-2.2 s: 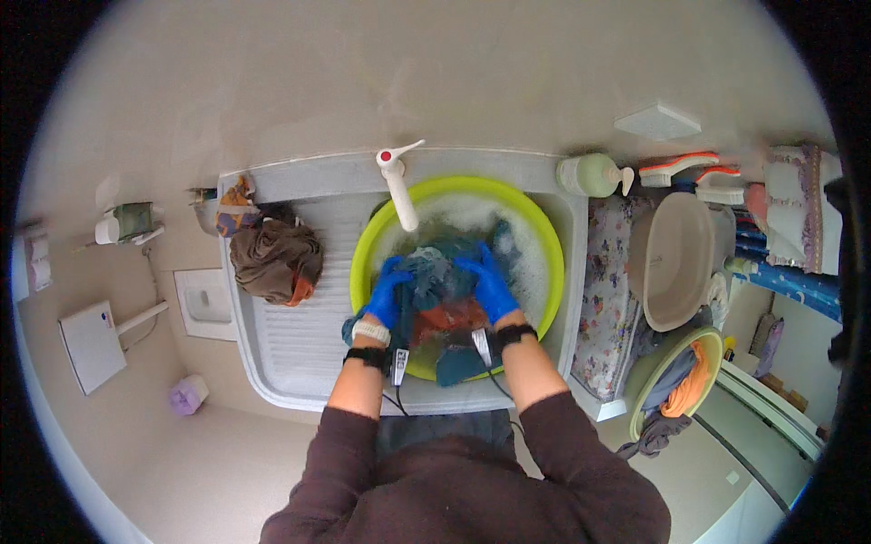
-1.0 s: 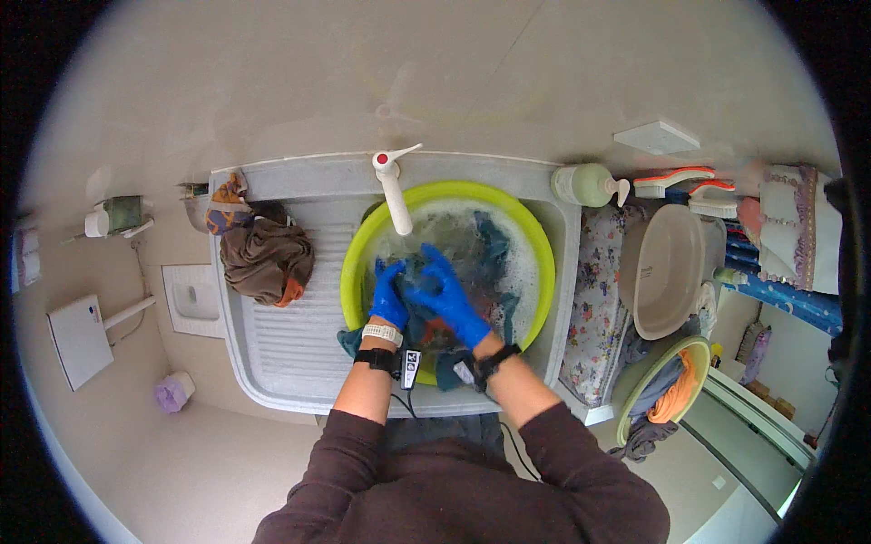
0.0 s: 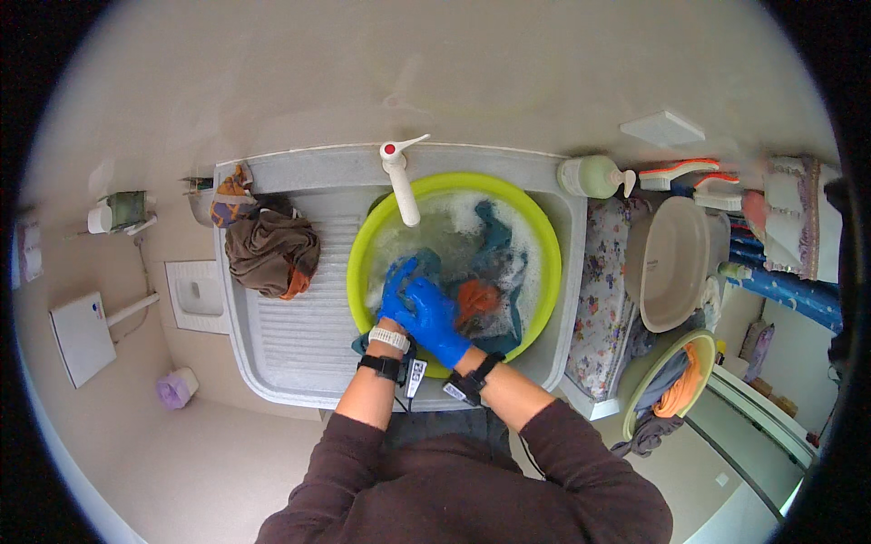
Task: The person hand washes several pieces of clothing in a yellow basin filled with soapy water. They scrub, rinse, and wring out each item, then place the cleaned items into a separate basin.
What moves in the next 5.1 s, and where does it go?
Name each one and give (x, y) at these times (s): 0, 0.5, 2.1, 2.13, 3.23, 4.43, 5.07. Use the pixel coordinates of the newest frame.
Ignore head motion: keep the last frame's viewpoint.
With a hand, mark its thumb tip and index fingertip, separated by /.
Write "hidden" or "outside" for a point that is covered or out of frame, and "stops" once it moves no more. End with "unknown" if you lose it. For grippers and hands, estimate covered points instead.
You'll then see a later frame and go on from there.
teal and orange garment: (465, 296) (419, 312) (438, 301) (439, 300) (430, 301) (413, 310) (439, 299)
left hand: (401, 261)/(413, 255) (352, 314)/(339, 297) (408, 278)/(403, 269) (402, 274)/(406, 267) (402, 269)/(400, 260) (354, 303)/(348, 278) (394, 293)/(400, 278)
right hand: (396, 302)/(405, 285) (448, 313)/(448, 302) (453, 266)/(458, 252) (453, 273)/(457, 257) (446, 264)/(452, 254) (457, 296)/(467, 287) (503, 259)/(490, 252)

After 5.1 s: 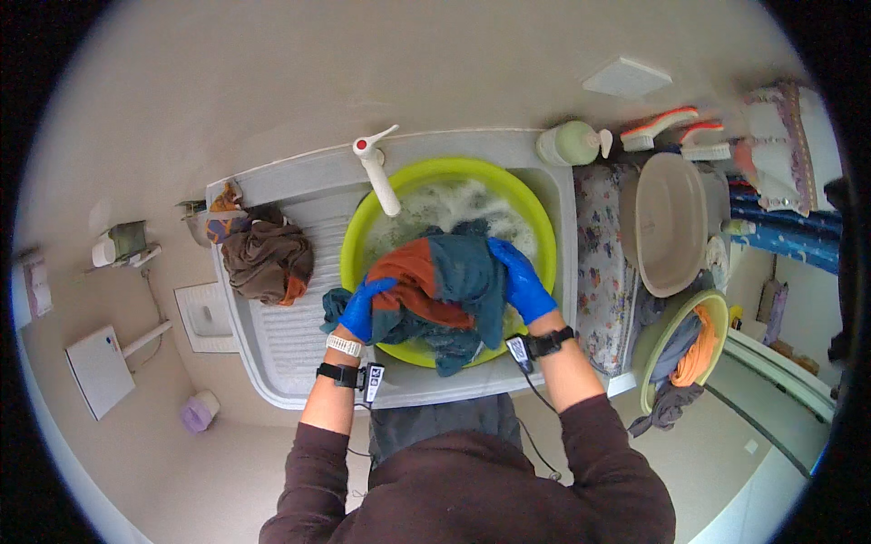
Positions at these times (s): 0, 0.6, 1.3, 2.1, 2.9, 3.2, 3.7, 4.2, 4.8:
teal and orange garment: (435, 288) (429, 279) (425, 284) (428, 278) (430, 285) (427, 284) (424, 279) (415, 281) (413, 285)
left hand: (389, 287)/(395, 272) (394, 252)/(400, 240) (383, 256)/(395, 248) (396, 267)/(403, 259) (400, 267)/(409, 261) (394, 291)/(408, 283) (393, 304)/(375, 278) (375, 270)/(391, 260) (385, 276)/(381, 261)
right hand: (494, 240)/(482, 236) (415, 281)/(423, 267) (436, 268)/(449, 262) (431, 237)/(443, 219) (416, 261)/(417, 250) (437, 265)/(441, 245) (454, 252)/(448, 213) (434, 288)/(438, 248) (436, 233)/(453, 215)

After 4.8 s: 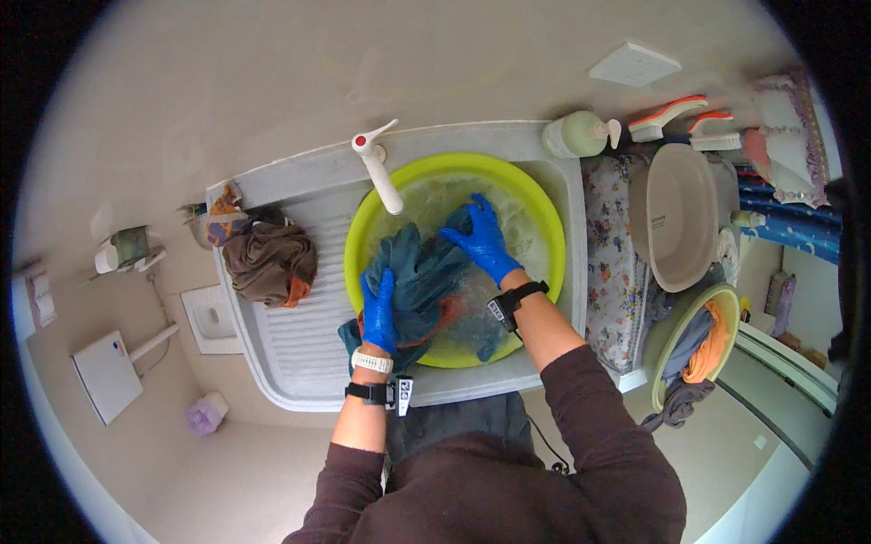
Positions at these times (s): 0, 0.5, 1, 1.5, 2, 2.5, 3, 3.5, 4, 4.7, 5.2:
teal and orange garment: (419, 283) (414, 290) (413, 290) (397, 292) (421, 290) (415, 295) (419, 297) (427, 294) (436, 303) (449, 293) (472, 297)
left hand: (390, 275)/(386, 260) (399, 253)/(407, 243) (391, 275)/(394, 257) (347, 294)/(327, 273) (405, 238)/(425, 245) (396, 260)/(408, 250) (385, 246)/(408, 240) (408, 259)/(407, 244) (427, 288)/(402, 249) (410, 258)/(415, 248) (458, 263)/(460, 250)
right hand: (442, 230)/(459, 211) (421, 291)/(423, 258) (434, 256)/(439, 241) (441, 266)/(455, 243) (439, 284)/(443, 257) (418, 238)/(438, 225) (410, 292)/(411, 264) (441, 240)/(459, 227) (444, 262)/(444, 244) (464, 257)/(467, 245) (423, 279)/(430, 263)

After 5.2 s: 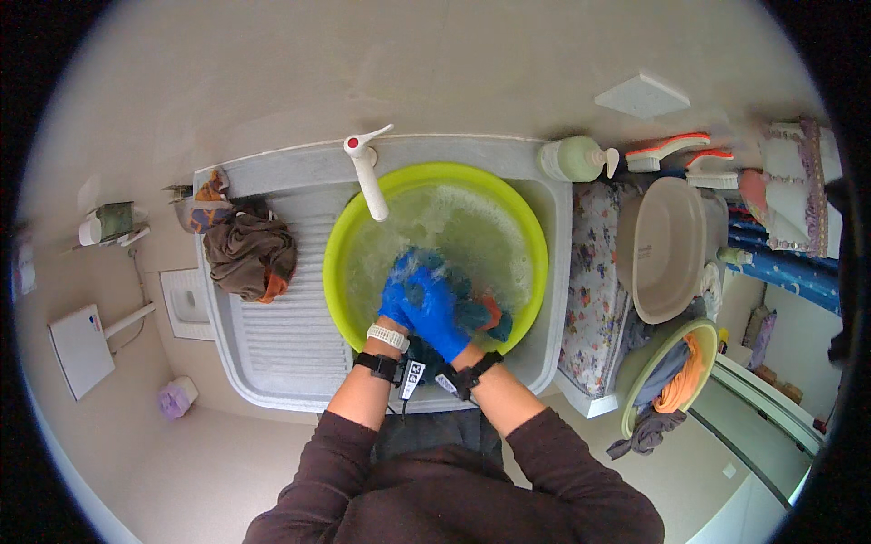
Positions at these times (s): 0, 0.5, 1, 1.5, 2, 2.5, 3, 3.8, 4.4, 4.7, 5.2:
teal and orange garment: (449, 310) (433, 312) (441, 310) (430, 306) (428, 360) outside (430, 295) (435, 280) (426, 339) outside hidden
left hand: (439, 275)/(441, 261) (404, 274)/(391, 265) (379, 300)/(380, 286) (374, 290)/(374, 283) (331, 370)/(345, 350) unknown
right hand: (401, 287)/(410, 272) (456, 261)/(461, 247) (515, 291)/(512, 272) (467, 295)/(476, 267) (512, 341)/(520, 304) (709, 479)/(732, 467) (486, 296)/(496, 280) (455, 280)/(456, 272) (560, 304)/(546, 270) unknown

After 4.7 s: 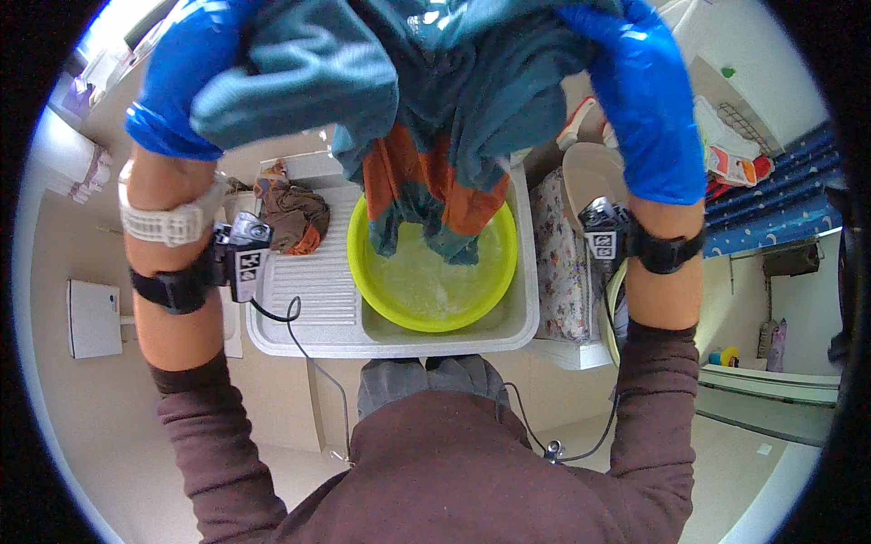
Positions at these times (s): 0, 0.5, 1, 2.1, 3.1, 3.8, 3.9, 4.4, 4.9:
teal and orange garment: (422, 102) (421, 82) (399, 206) (400, 257) (399, 228) (422, 245) (423, 247) (401, 275) (389, 281)
left hand: (278, 21)/(320, 4) (275, 6)/outside (346, 214)/(356, 206) (396, 252)/(397, 238) (439, 249)/(442, 240) (421, 241)/(419, 233) (417, 240)/(415, 230) (404, 263)/(403, 248) (384, 271)/(382, 266)
right hand: (566, 3)/outside outside (454, 189)/(441, 176) (471, 276)/(472, 269) (450, 248)/(444, 237) (479, 270)/(481, 255) (483, 269)/(486, 253) (435, 287)/(435, 256) (457, 265)/(455, 253)

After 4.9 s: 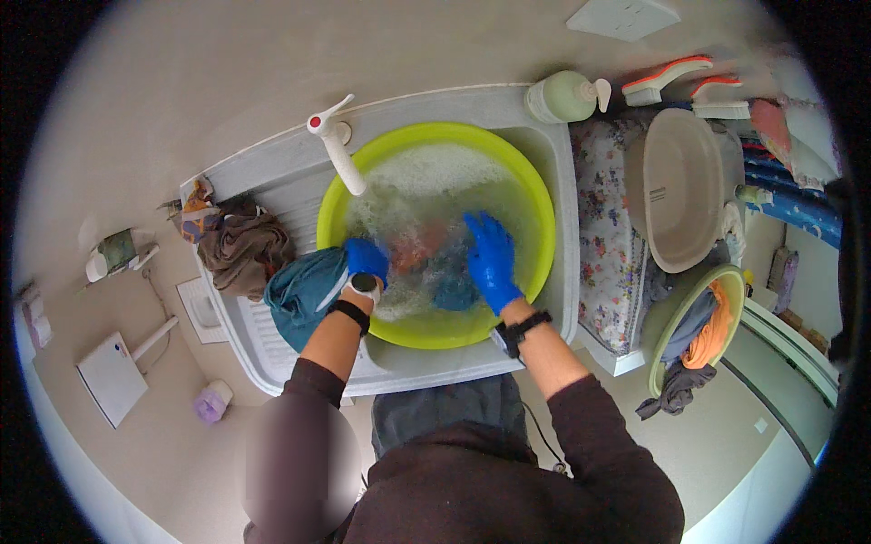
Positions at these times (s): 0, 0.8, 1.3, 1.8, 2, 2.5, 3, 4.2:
teal and orange garment: (388, 269) (433, 252) (449, 239) (424, 247) (423, 241) (442, 248) (436, 258) (426, 264)
left hand: (379, 260)/(375, 249) (449, 349)/(435, 311) (409, 236)/(396, 225) (406, 242)/(423, 228) (415, 241)/(418, 224) (425, 247)/(398, 221) (389, 247)/(395, 247) (432, 261)/(425, 237)
right hand: (472, 249)/(468, 232) (424, 257)/(420, 254) (448, 251)/(450, 216) (422, 286)/(420, 249) (439, 243)/(447, 221) (465, 258)/(458, 212) (484, 298)/(479, 256) (427, 309)/(445, 260)

